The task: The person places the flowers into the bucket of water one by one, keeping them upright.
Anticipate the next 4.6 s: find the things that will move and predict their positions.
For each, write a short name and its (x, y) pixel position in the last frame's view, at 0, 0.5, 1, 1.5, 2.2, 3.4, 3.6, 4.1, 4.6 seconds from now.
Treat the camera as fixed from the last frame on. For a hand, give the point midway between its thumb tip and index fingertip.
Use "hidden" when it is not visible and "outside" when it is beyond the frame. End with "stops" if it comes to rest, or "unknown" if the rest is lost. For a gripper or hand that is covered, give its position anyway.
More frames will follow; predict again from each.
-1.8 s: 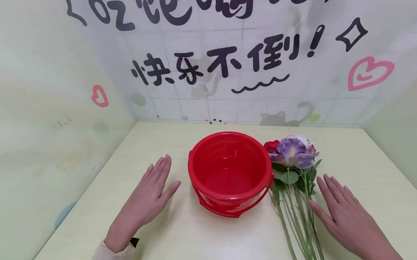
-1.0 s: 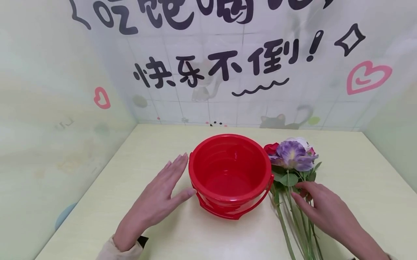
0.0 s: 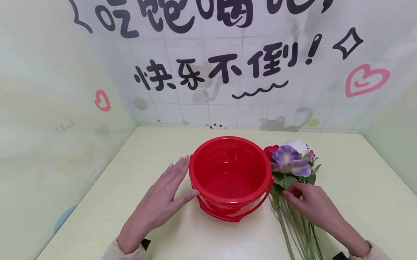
purple iris flower: (288, 161) (288, 159) (291, 146) (288, 129) (289, 90) (292, 76) (284, 87) (265, 102) (249, 111)
right hand: (278, 196) (280, 193) (285, 178) (285, 165) (281, 132) (271, 109) (262, 117) (249, 131) (239, 141)

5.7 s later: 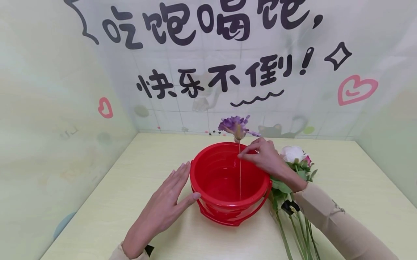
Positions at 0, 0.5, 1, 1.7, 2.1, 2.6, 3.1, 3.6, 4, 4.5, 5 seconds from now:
right hand: (234, 157) (235, 158) (234, 158) (236, 158) (246, 153) (271, 150) (290, 165) (298, 184) (297, 195) stops

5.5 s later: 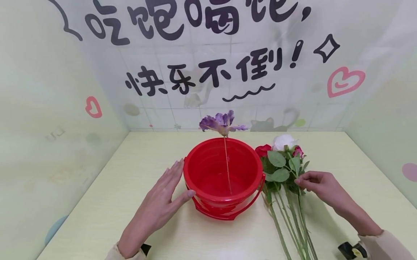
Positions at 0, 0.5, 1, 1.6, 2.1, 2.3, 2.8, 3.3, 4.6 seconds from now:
white rose: (284, 143) (293, 123) (282, 101) (268, 77) (274, 59) (281, 54) (292, 49) (277, 69) (242, 96)
right hand: (291, 182) (296, 167) (286, 152) (271, 134) (267, 118) (267, 113) (268, 105) (256, 117) (235, 139)

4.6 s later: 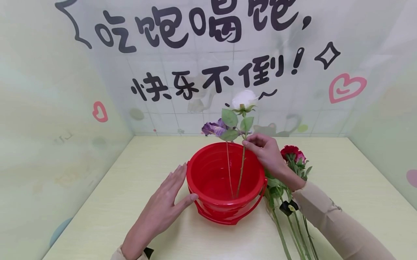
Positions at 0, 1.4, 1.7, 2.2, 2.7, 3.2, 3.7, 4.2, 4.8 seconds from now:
right hand: (238, 143) (235, 147) (236, 147) (236, 147) (236, 147) (237, 147) (248, 147) (270, 165) (275, 184)

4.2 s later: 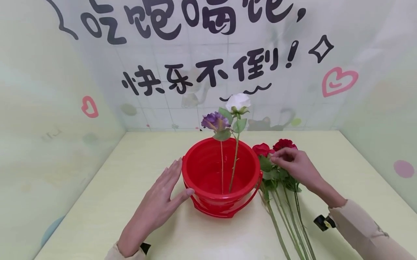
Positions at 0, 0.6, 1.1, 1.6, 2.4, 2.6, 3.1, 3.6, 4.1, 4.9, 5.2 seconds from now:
red rose: (261, 150) (261, 150) (261, 150) (261, 151) (262, 146) (266, 142) (277, 120) (280, 98) (285, 72) (288, 61) (270, 73)
right hand: (265, 160) (270, 178) (269, 185) (267, 189) (269, 183) (271, 178) (279, 159) (278, 139) (275, 118) (267, 106) (254, 118)

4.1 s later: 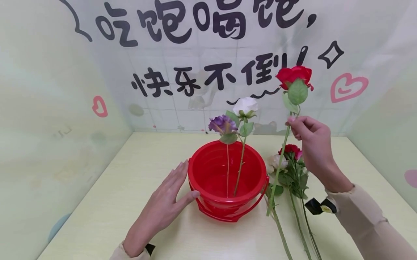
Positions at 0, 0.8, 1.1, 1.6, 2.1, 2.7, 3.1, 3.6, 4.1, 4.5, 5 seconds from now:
red rose: (295, 77) (297, 66) (279, 78) (265, 93) (263, 102) (262, 106) (262, 108) stops
right hand: (283, 123) (275, 111) (261, 122) (253, 135) (248, 142) (245, 147) (246, 148) (246, 149) (246, 151) (247, 150) (258, 150)

